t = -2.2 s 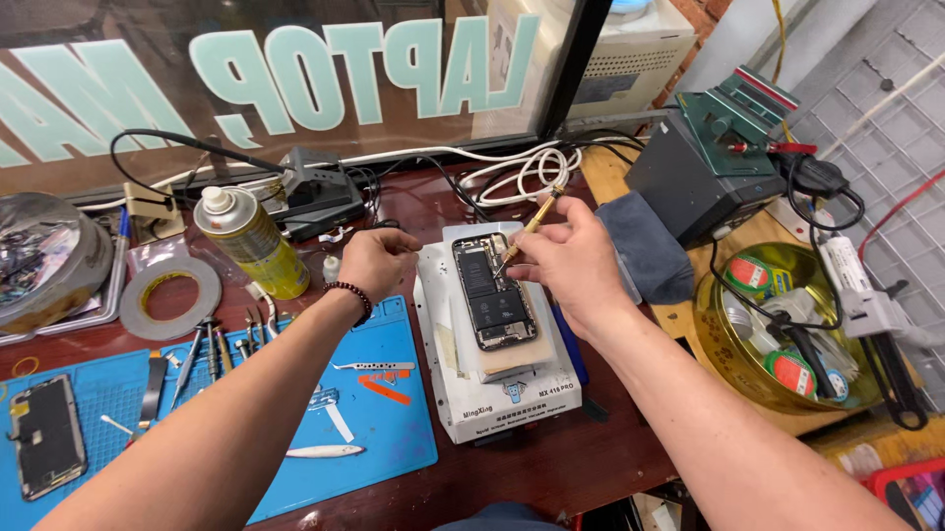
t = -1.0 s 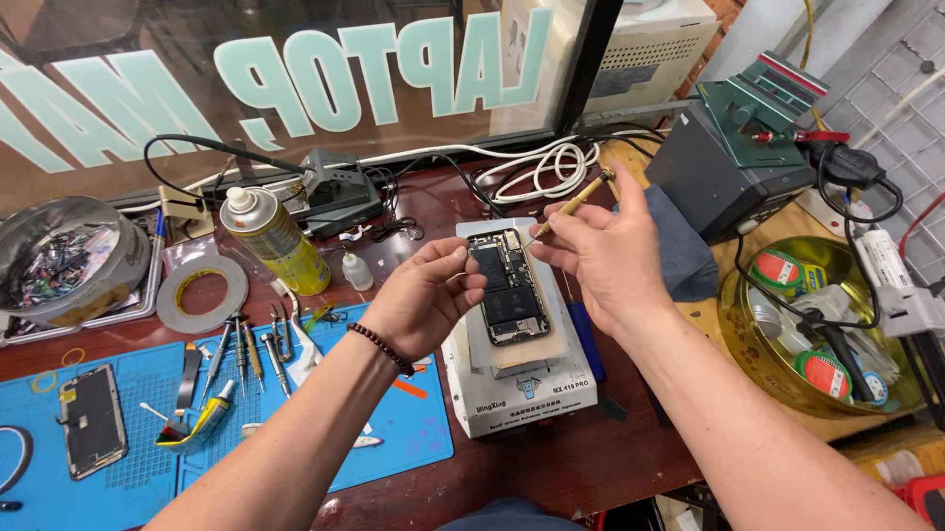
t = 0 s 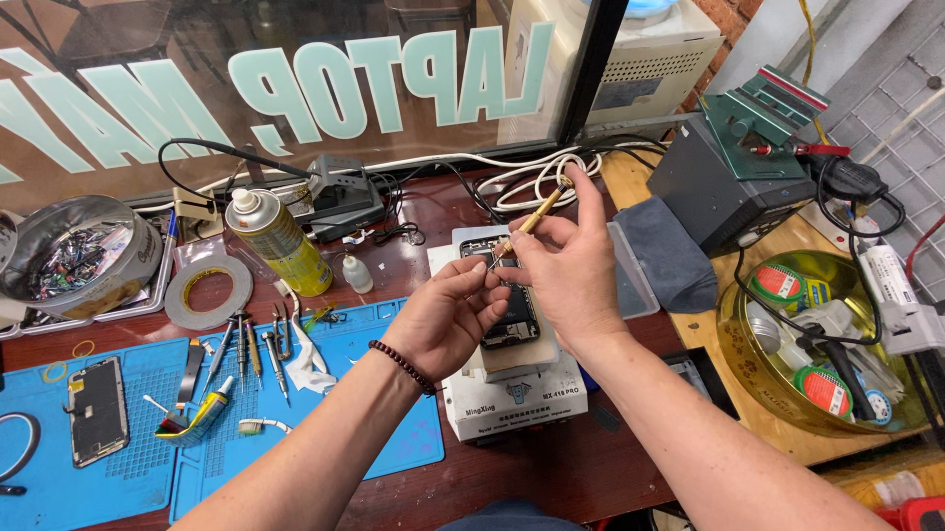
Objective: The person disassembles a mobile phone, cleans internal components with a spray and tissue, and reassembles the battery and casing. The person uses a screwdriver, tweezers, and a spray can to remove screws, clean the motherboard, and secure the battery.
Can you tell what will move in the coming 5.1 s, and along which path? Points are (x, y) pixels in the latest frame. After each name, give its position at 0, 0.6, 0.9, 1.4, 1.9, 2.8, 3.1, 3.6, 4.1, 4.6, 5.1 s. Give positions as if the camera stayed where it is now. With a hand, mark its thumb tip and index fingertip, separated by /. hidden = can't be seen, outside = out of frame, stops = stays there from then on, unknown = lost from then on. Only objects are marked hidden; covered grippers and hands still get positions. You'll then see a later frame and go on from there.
gold precision screwdriver: (537, 214) (551, 243) (551, 241) (580, 213) (558, 217) (550, 219) (548, 218) (545, 218) (528, 214) (537, 216) (529, 223)
left hand: (477, 264)/(487, 262) (492, 282)/(500, 279) (488, 281)/(501, 278) (480, 293)/(475, 283) (535, 330)/(508, 265) stops
right hand: (517, 234)/(566, 168) (533, 252)/(583, 197) (535, 251)/(588, 194) (560, 228)/(616, 172) (539, 230)/(589, 172) (532, 235)/(575, 172) (531, 234)/(575, 171) (530, 235)/(570, 172) (518, 228)/(531, 183) (523, 225)/(539, 205) (522, 230)/(521, 222)

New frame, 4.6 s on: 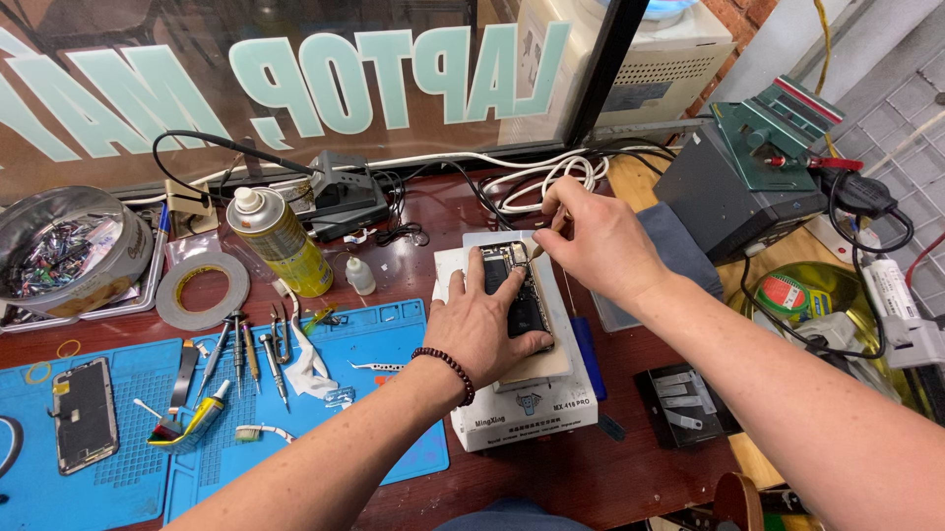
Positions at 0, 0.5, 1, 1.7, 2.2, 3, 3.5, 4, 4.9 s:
gold precision screwdriver: (554, 226) (544, 232) (537, 232) (533, 235) (534, 239) (533, 239) (533, 232) (560, 214) (566, 216)
left hand: (550, 348)/(519, 269) (550, 347)/(519, 268) (551, 347)/(520, 268) (549, 347)/(520, 267) (550, 347)/(519, 267) (550, 347)/(520, 266) (549, 346)/(520, 268) (536, 338)/(500, 259) (450, 279)/(441, 266)
right hand: (539, 234)/(556, 214) (536, 239)/(536, 230) (544, 241)/(533, 232) (528, 242)/(533, 230) (533, 236)/(527, 223) (530, 229)/(534, 219) (532, 232)/(524, 219) (555, 204)/(555, 190) (588, 217)/(585, 220)

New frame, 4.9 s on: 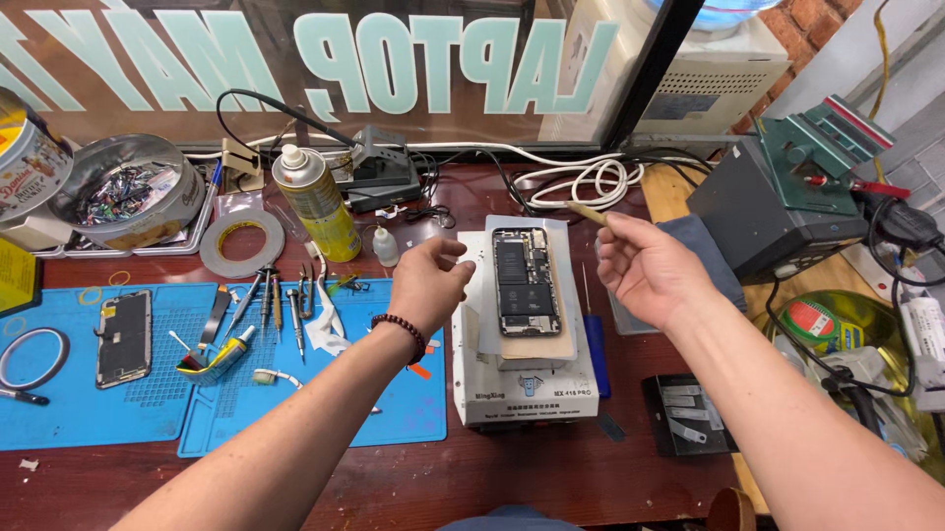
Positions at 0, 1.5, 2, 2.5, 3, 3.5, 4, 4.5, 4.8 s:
gold precision screwdriver: (594, 215) (584, 260) (581, 263) (583, 265) (583, 265) (581, 265) (581, 264) (609, 269) (600, 259)
left hand: (472, 262)/(465, 250) (481, 326)/(471, 329) (481, 287)/(489, 262) (481, 308)/(488, 283) (478, 293)/(479, 290) (487, 290)/(482, 289) (479, 271)/(483, 269) (473, 261)/(470, 263) (450, 254)/(442, 244)
right hand: (616, 218)/(613, 221) (550, 271)/(562, 272) (548, 272)/(561, 272) (547, 275)/(560, 275) (549, 275)/(560, 275) (548, 273)/(559, 273) (547, 273)/(557, 273) (592, 252)/(588, 257) (604, 234)/(597, 235)

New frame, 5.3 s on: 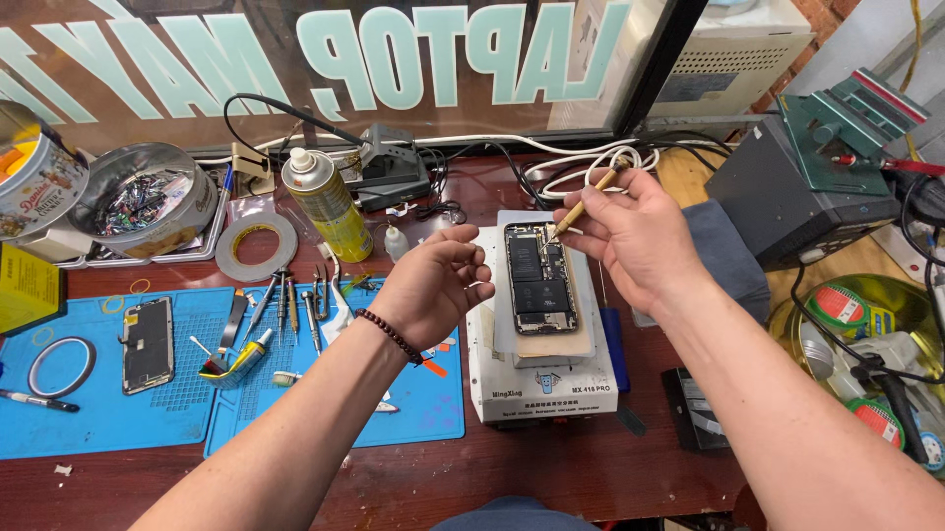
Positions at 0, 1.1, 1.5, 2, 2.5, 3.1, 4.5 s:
gold precision screwdriver: (580, 208) (391, 290) stops
gray precision screwdriver: (260, 310) (260, 310) (260, 310) (260, 310) (268, 300) (276, 268) (567, 150)
left hand: (469, 246)/(472, 229) (298, 335)/(297, 326) (295, 325)/(291, 315) (278, 308)/(276, 301) (285, 316)/(291, 315) (270, 270)/(278, 258) (498, 208)/(500, 199)
right hand: (592, 190)/(595, 184) (414, 296)/(409, 289) (308, 305)/(314, 300) (301, 298)/(304, 299) (283, 300)/(290, 311) (281, 240)/(294, 232) (555, 154)/(590, 111)

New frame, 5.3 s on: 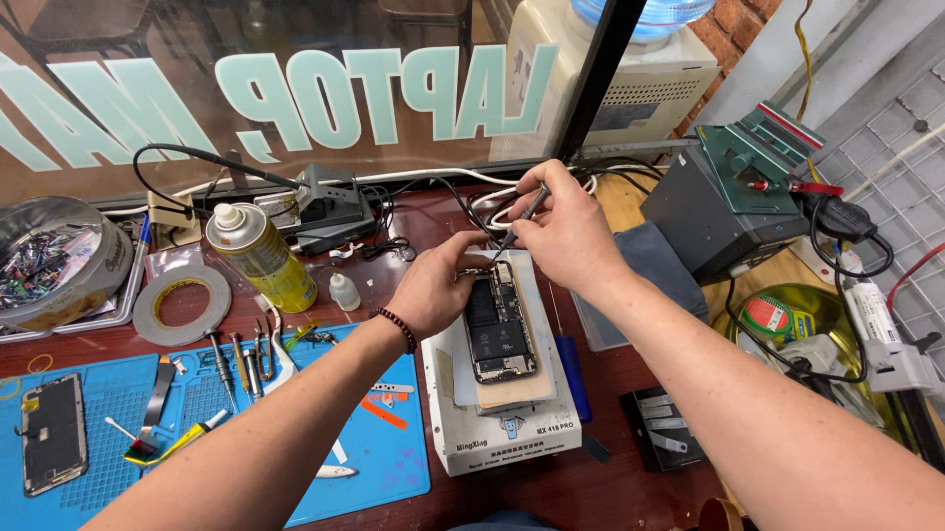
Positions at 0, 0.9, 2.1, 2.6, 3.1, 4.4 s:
gray precision screwdriver: (524, 217) (525, 225) (532, 217) (527, 212) (532, 226) (551, 249)
left hand: (466, 277)/(485, 238) (481, 276)/(467, 243) (473, 272)/(475, 240) (504, 250)/(501, 242) (502, 255)/(499, 241) (481, 275)/(478, 267)
right hand: (515, 223)/(523, 193) (519, 230)/(525, 198) (530, 221)/(553, 153) (517, 224)/(526, 179) (504, 233)/(507, 230) (527, 251)/(531, 242)

